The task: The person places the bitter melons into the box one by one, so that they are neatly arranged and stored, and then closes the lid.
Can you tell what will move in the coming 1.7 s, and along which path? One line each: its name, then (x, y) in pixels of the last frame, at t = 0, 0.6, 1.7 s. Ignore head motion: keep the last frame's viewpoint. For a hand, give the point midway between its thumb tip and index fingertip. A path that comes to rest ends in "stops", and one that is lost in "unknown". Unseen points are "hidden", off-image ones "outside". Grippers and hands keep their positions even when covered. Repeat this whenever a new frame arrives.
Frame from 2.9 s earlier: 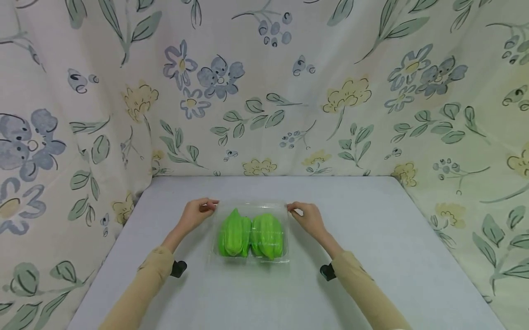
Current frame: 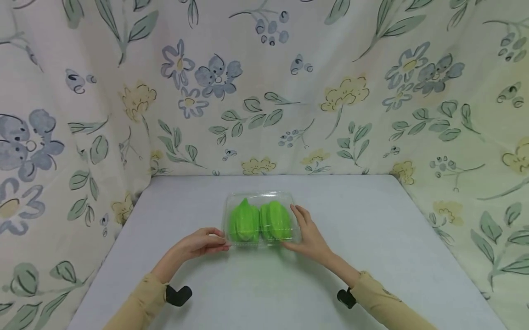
right hand: (286, 226) (294, 225) (296, 246)

